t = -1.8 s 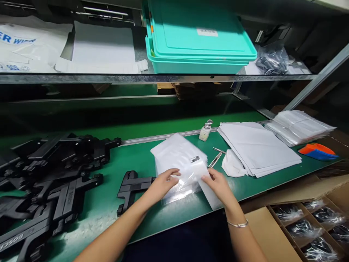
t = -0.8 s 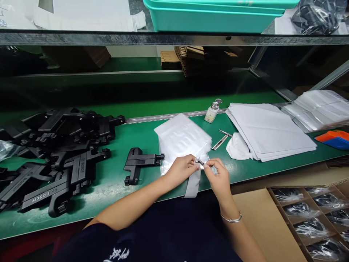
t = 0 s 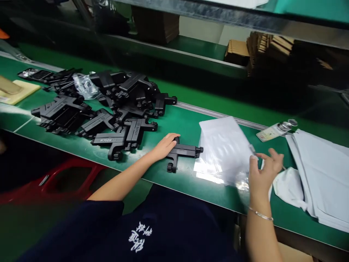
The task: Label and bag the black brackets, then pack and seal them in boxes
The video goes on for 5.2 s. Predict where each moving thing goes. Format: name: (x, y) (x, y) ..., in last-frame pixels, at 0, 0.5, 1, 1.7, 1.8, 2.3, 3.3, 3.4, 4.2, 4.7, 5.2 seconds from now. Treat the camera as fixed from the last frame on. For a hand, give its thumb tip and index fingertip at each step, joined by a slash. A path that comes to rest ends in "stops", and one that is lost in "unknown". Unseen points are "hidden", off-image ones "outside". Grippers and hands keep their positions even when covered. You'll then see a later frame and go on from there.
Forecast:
black plastic bracket: (181, 151) (183, 157) (181, 157) (182, 157) (182, 157) (183, 158) (186, 156) (185, 157) (242, 182) (250, 198) (252, 197)
small black-and-white label: (253, 151) (188, 158) (187, 158) (187, 158) (187, 158) (188, 159) (188, 158) (188, 158) hidden hidden hidden
clear plastic bag: (224, 149) (224, 149) (224, 149) (224, 149) (224, 149) (224, 149) (224, 149) (224, 149) (219, 149) (219, 154) (218, 158)
left hand: (175, 141)/(180, 136) (179, 149)/(184, 143) (179, 150)/(184, 143) (180, 166)/(186, 163) (179, 167)/(186, 164) (180, 166)/(185, 161) (190, 163)/(190, 159) (184, 161)/(185, 159) (220, 155)/(219, 154) (226, 154)/(223, 155) (221, 141)/(218, 144)
right hand: (250, 158)/(252, 156) (193, 154)/(194, 159) (191, 154)/(193, 159) (192, 155)/(193, 159) (195, 157)/(194, 153) (196, 161)/(194, 150) (196, 161)/(194, 150) (196, 162)/(194, 150) (237, 186)/(245, 178) (248, 199)/(262, 193) (254, 201)/(259, 190)

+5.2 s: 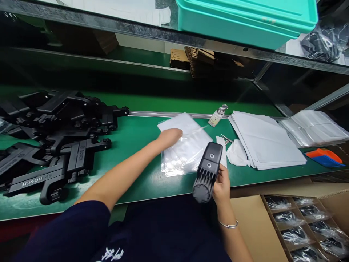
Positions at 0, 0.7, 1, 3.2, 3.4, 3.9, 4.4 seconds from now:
black plastic bracket: (208, 172) (190, 160) (186, 158) (135, 171) (166, 172) (228, 219) outside
clear plastic bag: (183, 152) (138, 152) (136, 140) (144, 161) (170, 165) (225, 214) outside
left hand: (178, 136)/(177, 140) (154, 172)/(159, 158) (154, 167)/(160, 155) (138, 168)/(140, 148) (167, 181)/(168, 158) (213, 219)/(229, 211) (226, 210)/(225, 211)
right hand: (210, 174)/(213, 164) (194, 162)/(191, 164) (191, 161)/(187, 166) unknown

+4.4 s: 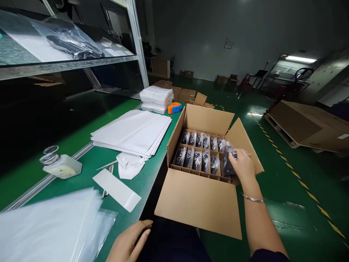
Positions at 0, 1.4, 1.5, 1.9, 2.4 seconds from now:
black plastic bracket: (229, 164) (225, 172) (225, 172) (226, 165) hidden
clear plastic bag: (228, 160) (225, 170) (225, 169) (225, 164) hidden
left hand: (147, 229)/(153, 225) (143, 228)/(148, 224) (143, 228)/(149, 223) (142, 232)/(150, 225) (131, 239)/(139, 230)
right hand: (232, 154)/(232, 152) (221, 158)/(223, 161) (220, 159)/(221, 163) (218, 150)/(222, 153) (114, 192)/(121, 185)

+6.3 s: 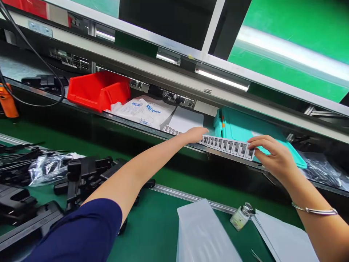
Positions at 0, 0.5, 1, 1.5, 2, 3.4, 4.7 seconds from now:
strip of printed labels: (228, 146) (201, 165) (215, 159) (205, 145) (209, 148) (203, 139) (198, 140)
left hand: (200, 135)/(206, 135) (205, 138)/(207, 140) (203, 137)/(200, 141) (203, 135)/(202, 140) (200, 130)/(198, 135) (183, 132)/(182, 133) (195, 127)/(194, 131)
right hand: (254, 149)/(248, 150) (208, 143)/(212, 143) (208, 138)/(206, 143) (207, 136)/(206, 141) (207, 133)/(208, 138) (225, 139)/(230, 132) (200, 131)/(199, 134)

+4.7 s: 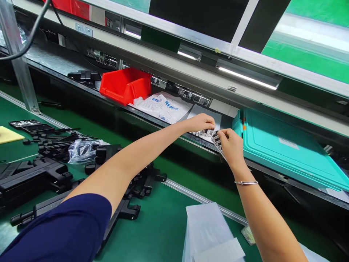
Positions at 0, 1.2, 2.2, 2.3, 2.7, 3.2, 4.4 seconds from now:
strip of printed labels: (216, 141) (208, 200) outside outside outside outside outside
strip of printed labels: hidden hidden (176, 261) (179, 247) stops
left hand: (214, 127)/(212, 131) (205, 189)/(201, 189) outside/(198, 246) outside outside outside outside
right hand: (220, 132)/(218, 135) (208, 225)/(207, 219) outside outside outside outside outside

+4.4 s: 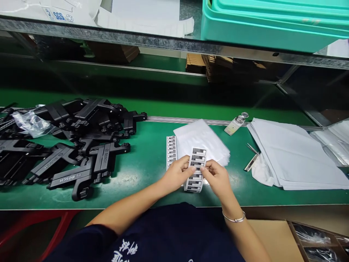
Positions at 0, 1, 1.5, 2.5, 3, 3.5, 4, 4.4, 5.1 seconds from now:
strip of printed labels: (196, 170) (195, 175) (198, 168) (196, 163) (194, 168) (196, 167) (199, 165) (210, 173) (211, 169)
strip of printed labels: (171, 155) (171, 155) (171, 155) (171, 155) (171, 155) (171, 155) (171, 155) (171, 160) (178, 173)
left hand: (197, 168)/(196, 168) (197, 167)/(196, 169) (198, 165)/(197, 164) (196, 165)/(196, 166) (197, 167)/(197, 167) (197, 172)/(200, 170) (200, 182)/(201, 182) (179, 157)/(182, 157) (170, 147)/(172, 145)
right hand: (199, 168)/(200, 171) (206, 161)/(206, 166) (204, 166)/(206, 172) (200, 171)/(202, 176) (201, 172)/(201, 178) (203, 172)/(203, 178) (206, 168)/(206, 174) (209, 155)/(210, 154) (188, 163)/(187, 156)

